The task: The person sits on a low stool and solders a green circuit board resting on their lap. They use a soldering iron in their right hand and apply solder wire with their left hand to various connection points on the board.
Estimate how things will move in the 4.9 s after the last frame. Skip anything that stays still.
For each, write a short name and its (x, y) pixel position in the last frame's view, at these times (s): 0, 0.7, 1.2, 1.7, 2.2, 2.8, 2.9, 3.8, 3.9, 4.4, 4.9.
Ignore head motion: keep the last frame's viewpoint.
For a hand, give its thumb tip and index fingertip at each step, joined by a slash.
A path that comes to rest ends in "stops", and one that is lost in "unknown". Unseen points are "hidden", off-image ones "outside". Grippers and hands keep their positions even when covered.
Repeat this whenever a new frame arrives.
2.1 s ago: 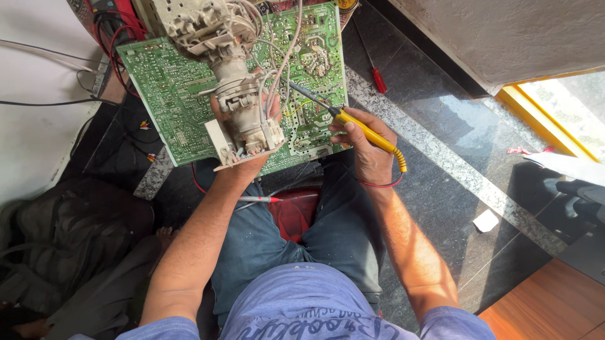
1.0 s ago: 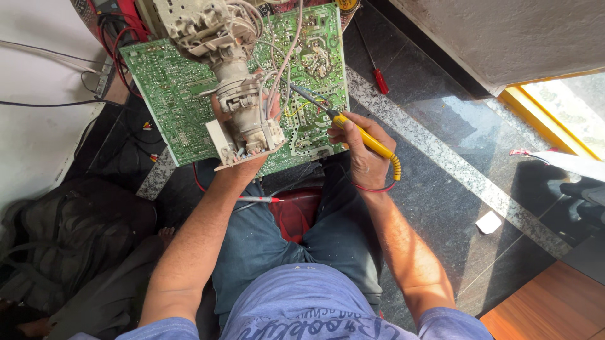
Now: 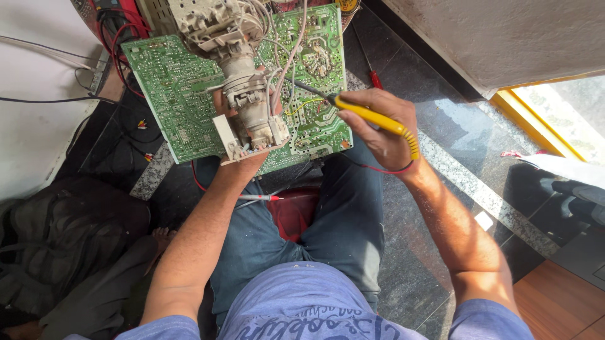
yellow soldering iron: (355, 110) (352, 125) (354, 130) (351, 134) (343, 137) (338, 135) (338, 135) (329, 139) (330, 138) (323, 142) (323, 143)
left hand: (249, 95)/(257, 78) (228, 93)/(260, 76) (228, 91)/(263, 75) (222, 86)/(253, 74) (238, 84)/(251, 67) (238, 75)/(252, 68) (237, 75)/(251, 67) (241, 84)/(254, 68) (239, 80)/(255, 69) (263, 91)/(257, 76) (265, 92)/(257, 80)
right hand: (342, 116)/(343, 97) (348, 124)/(345, 112) (351, 130)/(349, 117) (353, 134)/(349, 123) (348, 137)/(342, 125) (343, 135)/(338, 123) (343, 135)/(337, 123) (332, 143)/(328, 128) (331, 142)/(329, 127) (323, 146)/(324, 131) (322, 146)/(322, 132)

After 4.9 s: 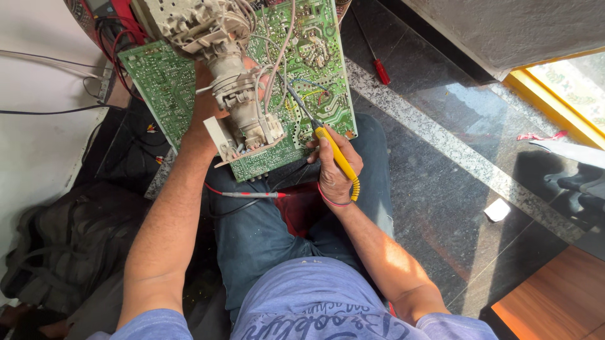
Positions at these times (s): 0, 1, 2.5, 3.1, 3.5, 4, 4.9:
yellow soldering iron: (324, 137) (326, 135) (345, 137) (340, 135) (340, 135) (339, 133) (332, 140)
left hand: (262, 89)/(255, 77) (262, 83)/(256, 77) (210, 61)/(253, 69) (204, 63)/(254, 69) (201, 63)/(255, 69) (197, 64)/(257, 69) (194, 64)/(256, 70)
right hand: (324, 141)/(324, 126) (327, 140)/(326, 124) (347, 140)/(346, 125) (341, 136)/(340, 123) (340, 136)/(340, 122) (340, 134)/(338, 122) (329, 138)/(334, 124)

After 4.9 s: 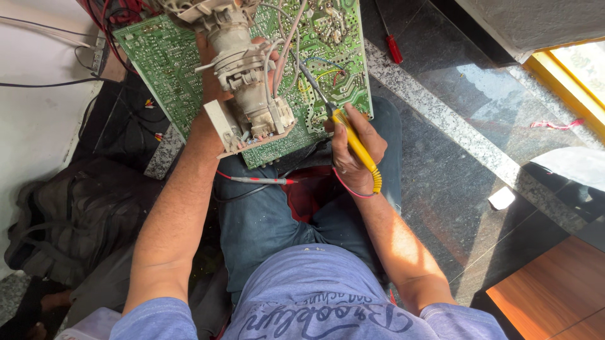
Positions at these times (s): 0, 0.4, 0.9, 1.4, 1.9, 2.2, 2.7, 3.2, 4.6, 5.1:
left hand: (194, 35)/(261, 44) (235, 45)/(265, 48) (250, 53)/(264, 46) (197, 39)/(260, 48) (204, 41)/(265, 54) (221, 35)/(267, 47) (241, 42)/(264, 44) (210, 39)/(260, 44) (208, 37)/(264, 45) (215, 35)/(266, 44)

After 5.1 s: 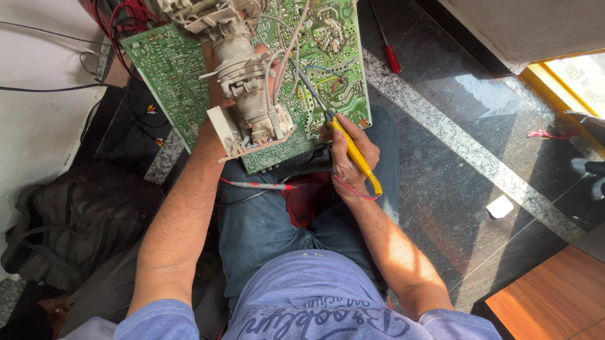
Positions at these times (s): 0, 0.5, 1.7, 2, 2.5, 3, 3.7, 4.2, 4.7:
left hand: (218, 44)/(267, 53) (207, 42)/(264, 52) (216, 45)/(260, 50) (219, 45)/(259, 49) (227, 48)/(258, 50) (235, 51)/(258, 51) (247, 53)/(258, 49) (260, 59)/(259, 50) (269, 69)/(263, 49)
right hand: (337, 131)/(338, 115) (331, 132)/(339, 118) (327, 133)/(336, 120) (327, 133)/(336, 120) (324, 133)/(335, 119) (340, 137)/(345, 124) (336, 130)/(338, 116) (344, 127)/(340, 113) (331, 134)/(330, 118)

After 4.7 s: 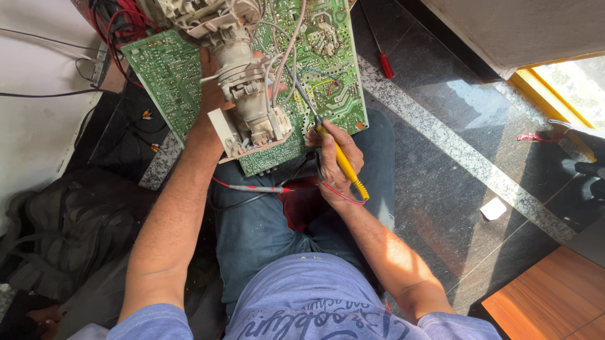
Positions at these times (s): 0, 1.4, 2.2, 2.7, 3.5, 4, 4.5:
left hand: (266, 74)/(260, 55) (254, 76)/(261, 63) (219, 55)/(264, 62) (193, 54)/(259, 54) unknown
right hand: (328, 138)/(326, 122) (313, 135)/(326, 126) stops

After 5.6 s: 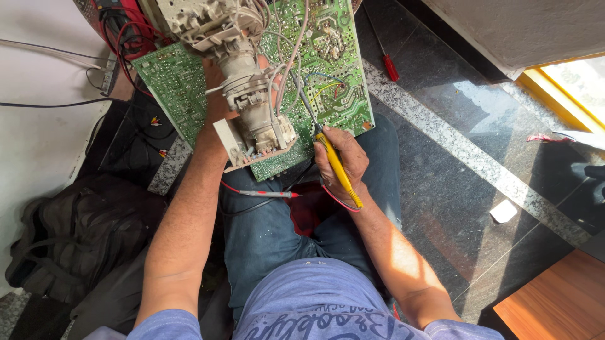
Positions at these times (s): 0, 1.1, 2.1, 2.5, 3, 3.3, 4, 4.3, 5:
right hand: (315, 143)/(326, 130) (316, 142)/(326, 130) (314, 142)/(323, 129) (320, 143)/(329, 132) (325, 143)/(333, 132) (328, 145)/(335, 132) (329, 139)/(337, 128) (324, 138)/(332, 128) (323, 139)/(331, 128)

